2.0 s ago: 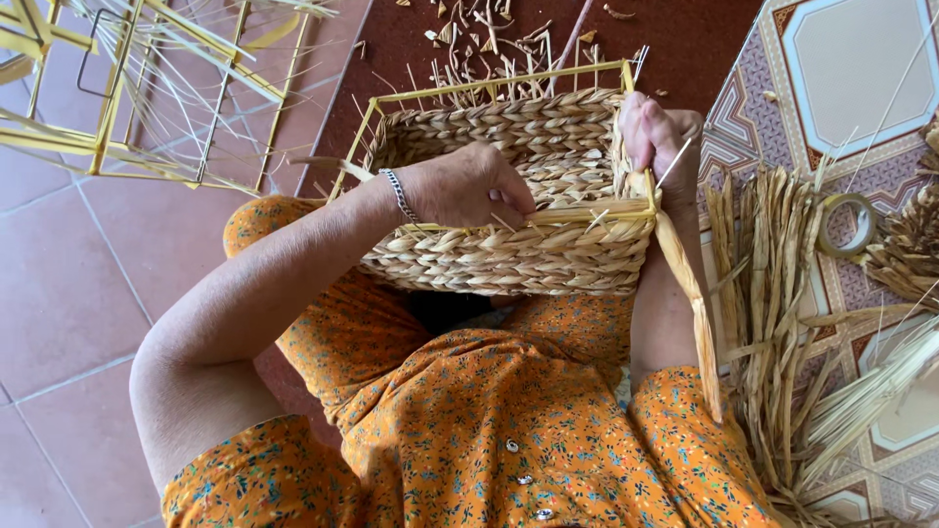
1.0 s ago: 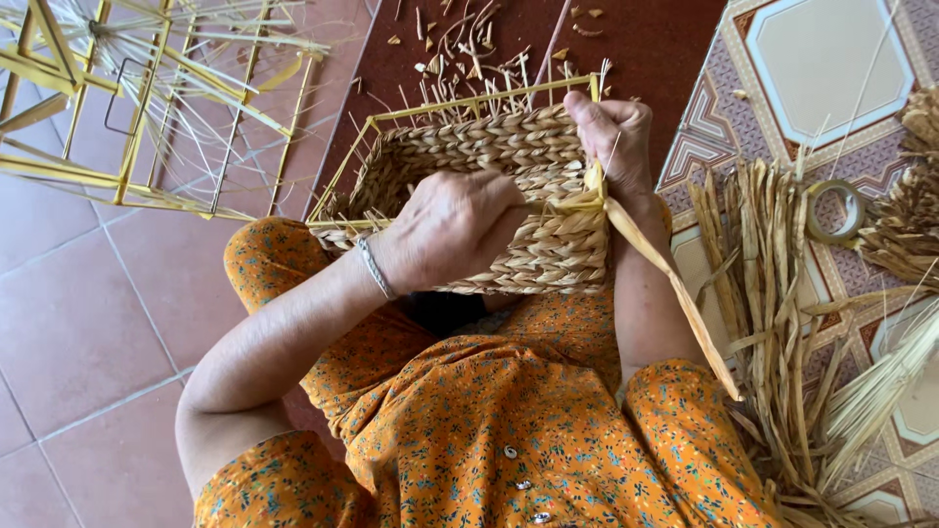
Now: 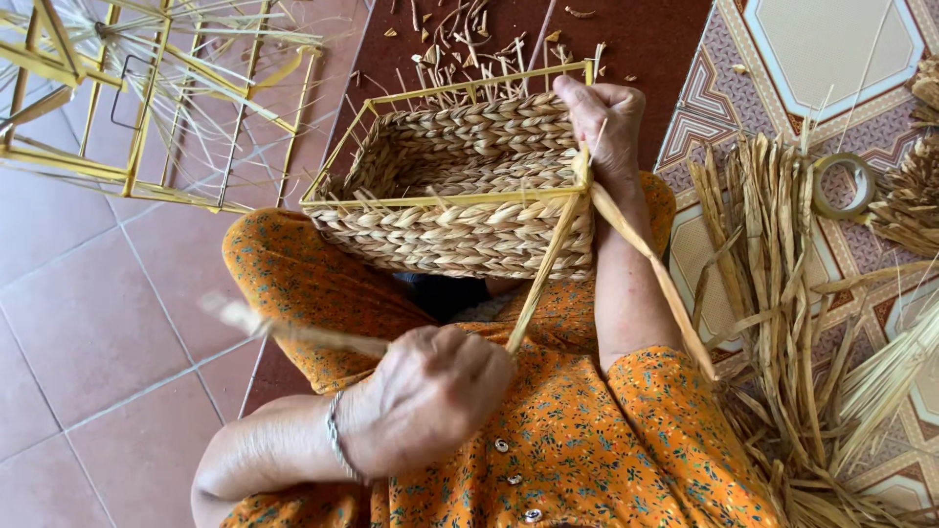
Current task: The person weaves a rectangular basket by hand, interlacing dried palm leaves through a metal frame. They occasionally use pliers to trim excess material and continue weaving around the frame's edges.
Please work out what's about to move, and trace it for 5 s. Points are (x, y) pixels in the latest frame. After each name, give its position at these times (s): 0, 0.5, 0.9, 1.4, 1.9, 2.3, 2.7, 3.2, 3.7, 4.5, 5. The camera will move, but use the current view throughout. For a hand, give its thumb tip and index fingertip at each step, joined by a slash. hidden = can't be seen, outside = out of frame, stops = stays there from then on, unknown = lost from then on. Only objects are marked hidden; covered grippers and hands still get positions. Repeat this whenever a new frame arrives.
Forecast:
woven rectangular basket with yellow frame: (458, 183) (455, 197) (458, 206) (457, 198) stops
dried palm leaf strip: (477, 349) (460, 264) (460, 264) (460, 264) (424, 277) (427, 290) (433, 300) (473, 307) (414, 287) (362, 238) (369, 223)
dried palm leaf strip: (660, 274) (660, 274) (660, 274) (679, 292) (668, 276) (598, 270) (563, 232) (510, 234) (494, 220) (533, 218) (500, 275)
left hand: (485, 378)/(487, 363) (341, 237)/(285, 197) (348, 225)/(298, 173) (376, 242)/(355, 215) (543, 217)/(535, 173) (555, 232)/(553, 217) (543, 258)/(568, 221) (496, 243)/(489, 236) (512, 277)/(508, 256) (541, 210)/(541, 181) (479, 238)/(479, 215)
right hand: (568, 84)/(584, 125) (581, 72)/(593, 114) (602, 87)/(609, 134) (622, 181)/(627, 168) (604, 210)/(609, 187) (589, 213)/(588, 195) (570, 205)/(561, 203) (571, 193)/(582, 200) (560, 189)/(553, 190) (565, 201)/(559, 195) (547, 224)/(553, 210)

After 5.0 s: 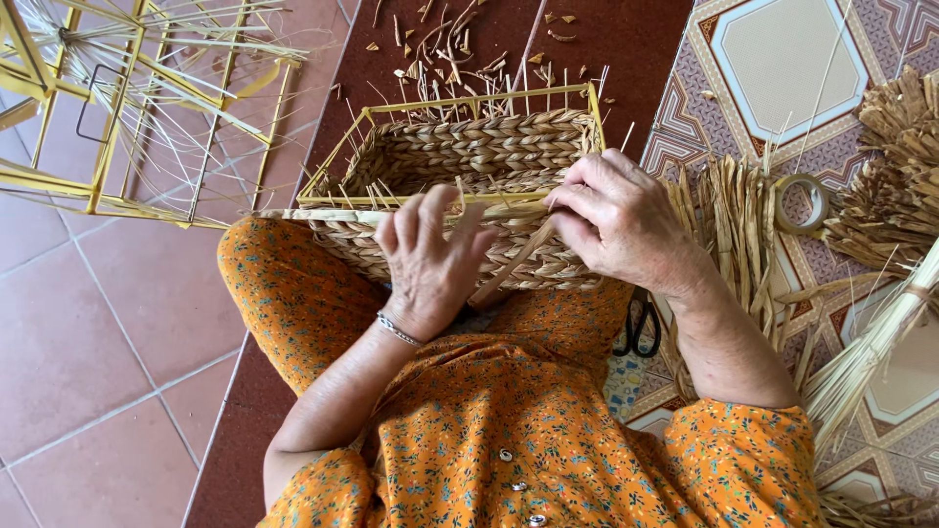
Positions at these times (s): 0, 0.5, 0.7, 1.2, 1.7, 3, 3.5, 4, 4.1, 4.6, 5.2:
dried palm leaf strip: (379, 217) (383, 234) (381, 236) (376, 242) (395, 261) (343, 268) (292, 230) (327, 210) (318, 218) (353, 260) (343, 289)
dried palm leaf strip: (514, 264) (510, 244) (510, 229) (494, 206) hidden hidden hidden hidden hidden hidden hidden
left hand: (485, 234)/(487, 209) (486, 254)/(477, 227) (496, 243)/(487, 225) (506, 204)/(500, 175) (494, 243)/(488, 203) (452, 241)/(450, 222) (487, 183)/(472, 185) (443, 215)/(438, 189) (424, 216)/(424, 197) (436, 245)/(435, 223) (461, 180)/(461, 158)
right hand: (552, 219)/(558, 206) (550, 167)/(556, 152) (530, 200)/(523, 187) (537, 203)/(534, 188) (522, 194)/(528, 190) (511, 221)/(507, 204) (520, 202)/(514, 191) (497, 212)/(499, 199) (496, 200)/(504, 194) (494, 178)/(514, 168) (497, 199)/(487, 187)

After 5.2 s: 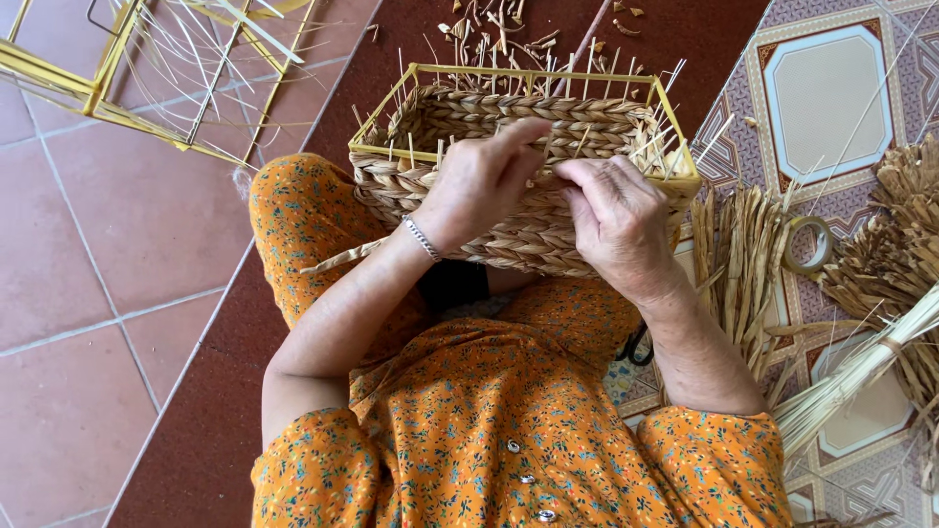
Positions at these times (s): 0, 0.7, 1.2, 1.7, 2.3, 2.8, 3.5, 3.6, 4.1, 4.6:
woven rectangular basket with yellow frame: (525, 169) (550, 172) (608, 171) (615, 179) (551, 173) (522, 166) (518, 162) (516, 164) (518, 164) (525, 166)
dried palm leaf strip: (384, 245) (478, 286) (520, 266) (533, 265) (510, 249) (451, 255) (469, 243) (471, 242) (484, 233) (431, 209)
dried palm leaf strip: hidden hidden (752, 244) (736, 252) (468, 239) (410, 223) (324, 201) (330, 202) (342, 209) (368, 210)
left hand: (531, 158)/(537, 135) (532, 192)/(533, 172) (552, 180)/(576, 168) (568, 184)/(582, 178) (463, 226)/(487, 213) unknown
right hand: (563, 185)/(560, 171) (559, 201)/(560, 184) (761, 249)/(759, 245) (744, 261)/(742, 265) (533, 280)/(546, 269) (548, 178)/(555, 170) (553, 192)/(561, 191) (553, 181)/(561, 181) (536, 156)/(530, 160) (531, 191)/(534, 174)

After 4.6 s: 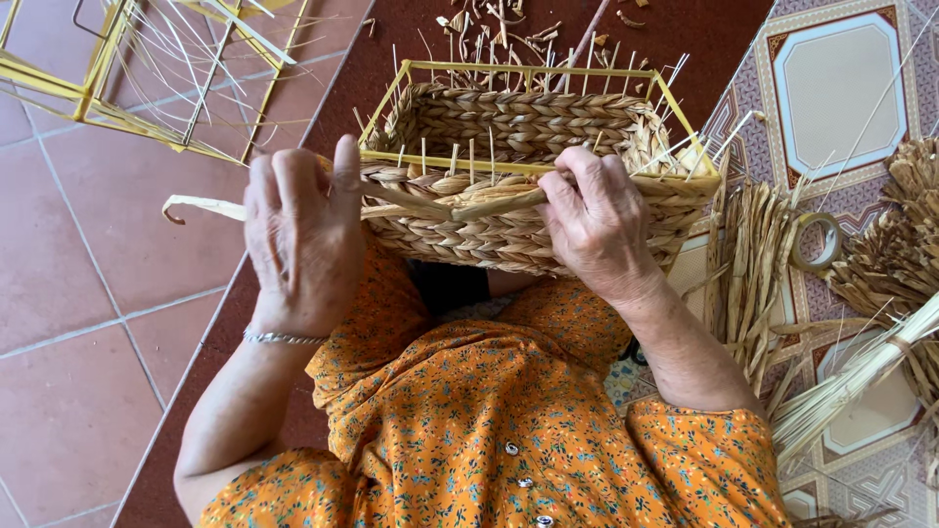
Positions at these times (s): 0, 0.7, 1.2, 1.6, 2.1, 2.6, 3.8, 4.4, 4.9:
dried palm leaf strip: (440, 211) (523, 252) (508, 248) (511, 254) (528, 208) (509, 148) (455, 167) (457, 168) (441, 151)
dried palm leaf strip: (374, 211) (362, 211) (363, 223) (375, 220) (376, 213) (391, 223) (359, 218) stops
left hand: (356, 182)/(354, 148) (525, 232)/(544, 195) (499, 94)/(514, 82) (530, 183)/(546, 179) (516, 137)/(501, 132) (457, 98)/(443, 75) (434, 164)/(436, 163) (437, 168)/(442, 163) (524, 205)/(522, 197)
right hand: (541, 192)/(544, 175) (559, 202)/(555, 167) (522, 209)/(542, 183) (524, 218)/(542, 187) (562, 214)/(569, 205) (555, 195)/(572, 184) (566, 181)/(581, 164) (565, 177)/(582, 166) (570, 157)/(588, 159)

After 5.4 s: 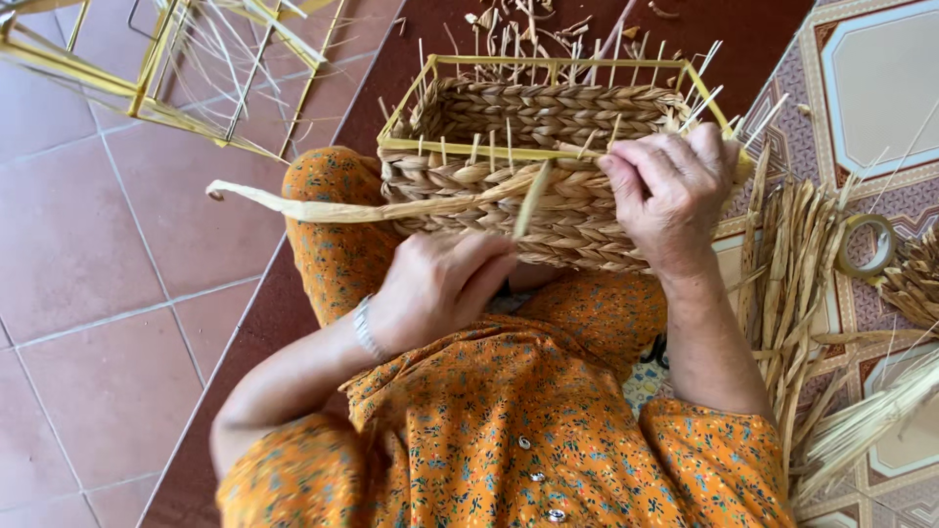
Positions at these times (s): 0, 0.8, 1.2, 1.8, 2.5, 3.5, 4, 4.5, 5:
woven rectangular basket with yellow frame: (558, 161) (570, 160) (575, 177) (565, 173) (634, 170) (560, 167) (568, 156) (570, 153) (565, 162)
dried palm leaf strip: (528, 208) (487, 173) (496, 153) (483, 141) hidden hidden hidden hidden hidden
dried palm leaf strip: (374, 213) (402, 197) (460, 181) (477, 186) (595, 198) (327, 168) (342, 178) (358, 175) (342, 187)
dried palm leaf strip: hidden hidden hidden (805, 193) (720, 234) (316, 204) (337, 194) (417, 170) (432, 67)
left hand: (509, 264)/(506, 246) (429, 169)/(408, 170) (432, 140)/(413, 143) (416, 147)/(404, 148) (541, 221)/(550, 179) (460, 176)/(472, 150) (549, 174)/(544, 150) (403, 205)/(380, 184) (507, 158)/(502, 148)
right hand: (598, 158)/(616, 159) (758, 184)/(765, 174) (749, 206)/(708, 221) (775, 216)/(765, 215) (726, 271)/(732, 274) (557, 186)/(552, 181) (563, 163)/(567, 156) (565, 140)/(567, 135) (566, 139)/(566, 129)

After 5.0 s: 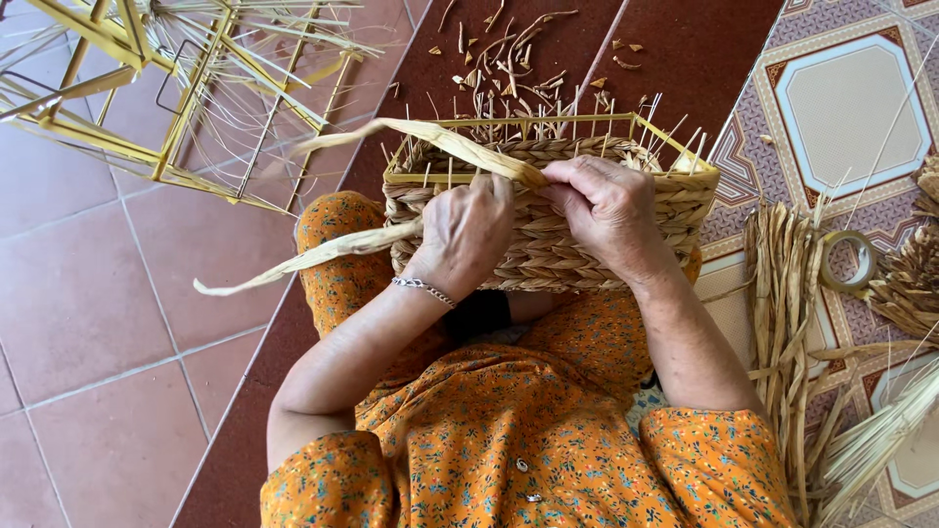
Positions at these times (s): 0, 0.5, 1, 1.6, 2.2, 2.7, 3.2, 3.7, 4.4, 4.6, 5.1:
dried palm leaf strip: (345, 245) (362, 257) (368, 268) (353, 281) (328, 283) (352, 277) (254, 244) (332, 198) (364, 207) (388, 209) (404, 216)
dried palm leaf strip: (418, 131) (422, 142) (432, 156) (406, 228) (403, 203) (404, 204) (380, 200) (391, 216) (294, 287) (269, 231) (344, 194)
left hand: (494, 201)/(488, 192) (514, 204)/(507, 203) (439, 177)/(451, 138) (399, 243)/(407, 221) (430, 224)/(432, 211) (453, 272)/(449, 257) (456, 249)/(463, 231) (486, 227)/(495, 213) (398, 229)/(389, 217) (386, 219)/(379, 201) (410, 230)/(391, 219)
right hand: (544, 182)/(542, 174) (541, 184)/(543, 174) (526, 198)/(533, 191) (521, 176)/(533, 184) (524, 197)/(513, 178) (516, 171)/(518, 167) (504, 202)/(500, 188) (511, 193)/(506, 181) (503, 174)/(514, 167) (503, 169)/(504, 163) (491, 212)/(480, 185)

